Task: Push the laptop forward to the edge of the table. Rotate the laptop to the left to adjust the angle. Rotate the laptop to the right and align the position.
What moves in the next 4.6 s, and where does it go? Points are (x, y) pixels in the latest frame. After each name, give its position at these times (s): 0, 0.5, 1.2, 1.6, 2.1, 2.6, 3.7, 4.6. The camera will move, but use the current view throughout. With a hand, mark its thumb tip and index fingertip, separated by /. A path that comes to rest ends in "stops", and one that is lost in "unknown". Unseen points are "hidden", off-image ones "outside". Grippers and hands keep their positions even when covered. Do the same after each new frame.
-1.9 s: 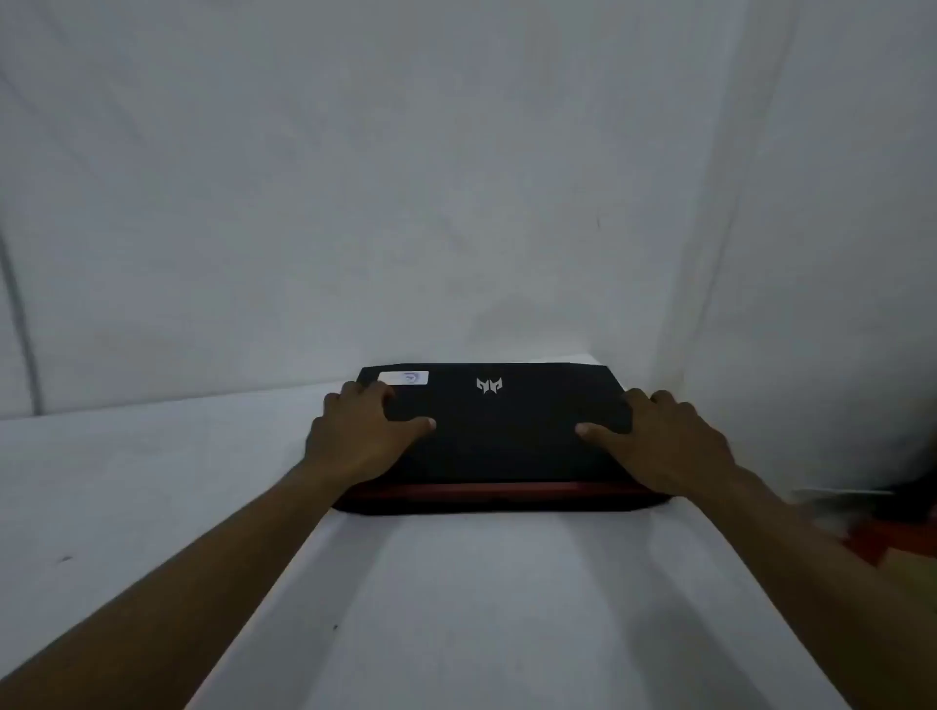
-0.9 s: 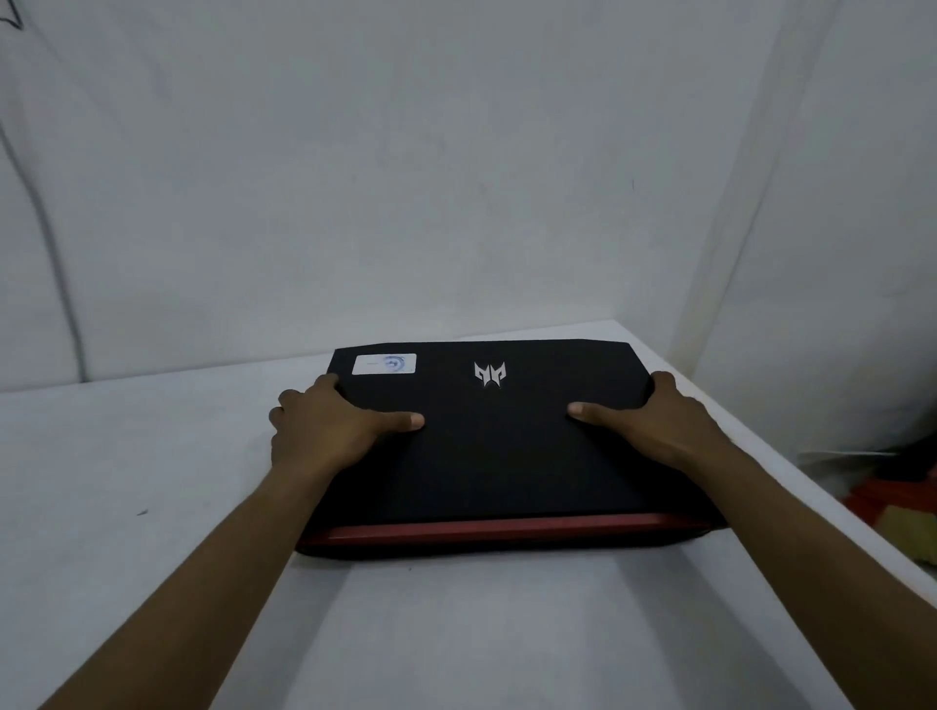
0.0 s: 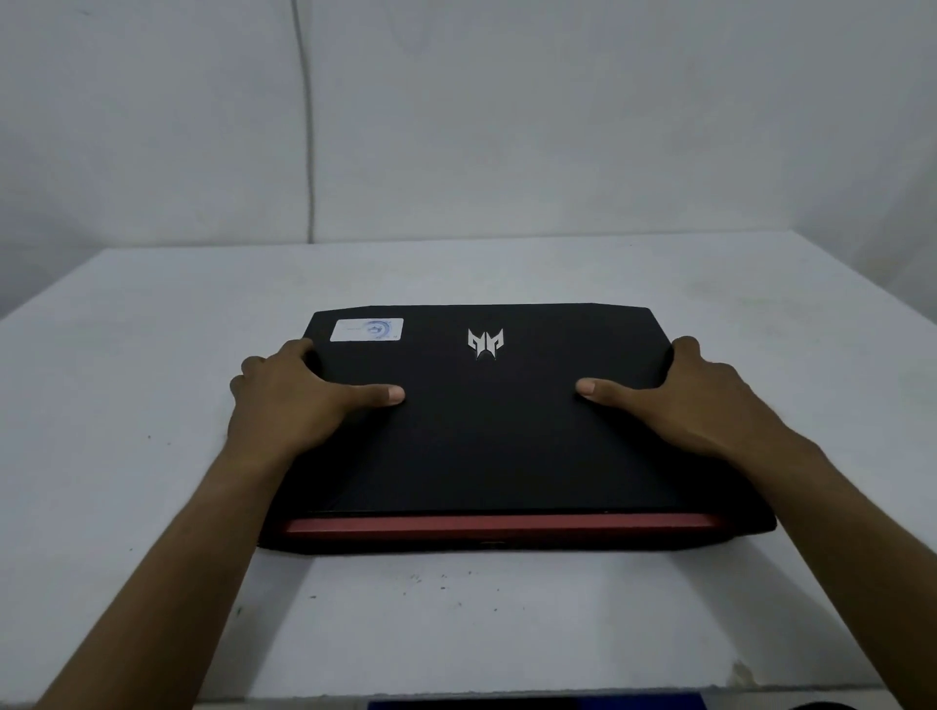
black laptop with red hinge: (498, 413) (496, 427) (513, 412) (516, 390) (519, 396) (513, 417) (459, 415) (463, 420)
left hand: (402, 388)/(323, 347) (394, 406)/(332, 372) (413, 387)/(387, 384) (411, 325)/(396, 330) (358, 315)/(367, 332) (412, 354)/(391, 327) (386, 315)/(385, 295) (376, 303)/(372, 278)
right hand: (581, 382)/(656, 361) (586, 383)/(666, 377) (625, 335)/(652, 321) (628, 334)/(680, 333) (631, 335)/(712, 359) (639, 380)/(721, 412) (533, 366)/(604, 390) (474, 282)/(502, 274)

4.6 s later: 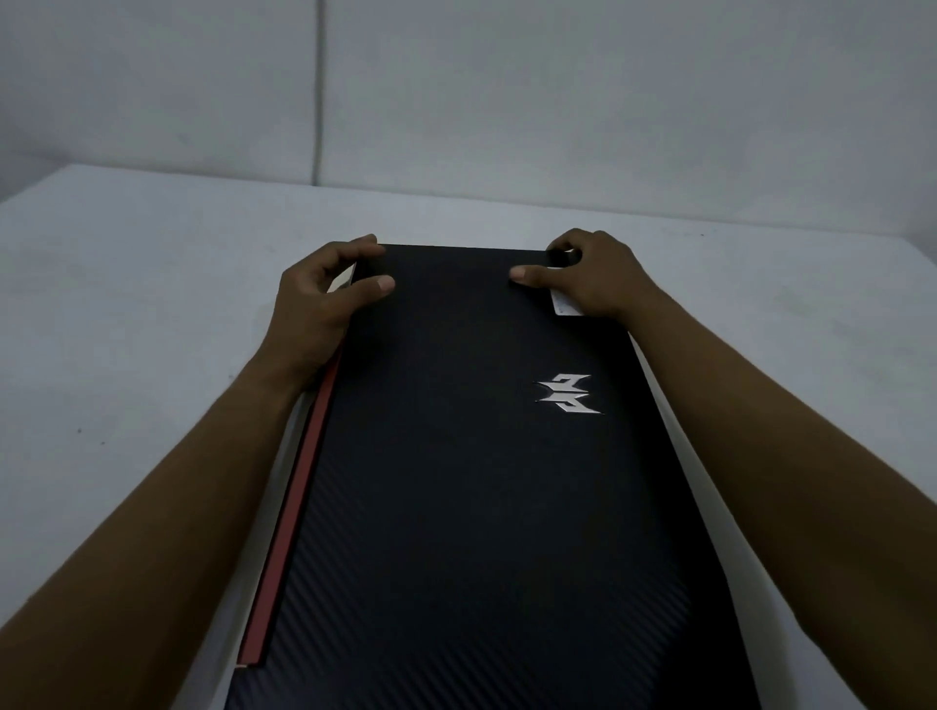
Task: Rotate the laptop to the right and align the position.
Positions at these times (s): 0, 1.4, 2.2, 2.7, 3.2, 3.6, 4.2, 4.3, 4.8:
black laptop with red hinge: (476, 439) (517, 488) (489, 452) (483, 459) (461, 456) (458, 511) (443, 535) (440, 533) (467, 534)
left hand: (384, 283)/(381, 250) (295, 440)/(304, 399) (324, 314)/(323, 324) (536, 325)/(508, 308) (701, 338)/(636, 293) (755, 444)/(696, 355) (771, 502)/(719, 389) (764, 495)/(716, 390) (415, 383)/(412, 342)
right hand: (512, 268)/(544, 257) (690, 351)/(738, 362) (702, 392)/(778, 451) (746, 381)/(768, 398) (772, 393)/(795, 356) (771, 400)/(800, 366) (766, 400)/(795, 376) (770, 402)/(795, 377) (612, 363)/(627, 330)

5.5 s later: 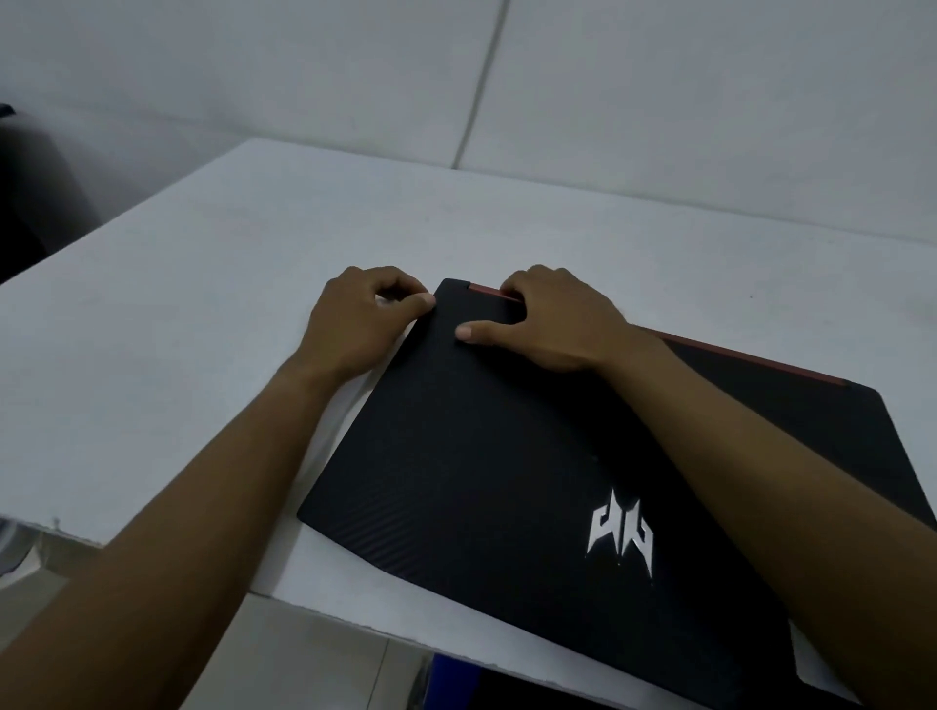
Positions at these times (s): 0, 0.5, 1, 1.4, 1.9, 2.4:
black laptop with red hinge: (637, 468) (636, 473) (641, 478) (648, 486) (648, 489) (632, 484)
left hand: (429, 293)/(430, 299) (444, 297)/(440, 294) (461, 315)/(447, 285) (462, 325)/(443, 297) (462, 327)/(441, 302) (481, 337)/(474, 299)
right hand: (459, 327)/(500, 313) (456, 334)/(503, 312) (454, 343)/(500, 319) (453, 355)/(497, 322) (456, 355)/(497, 322) (551, 351)/(566, 319)

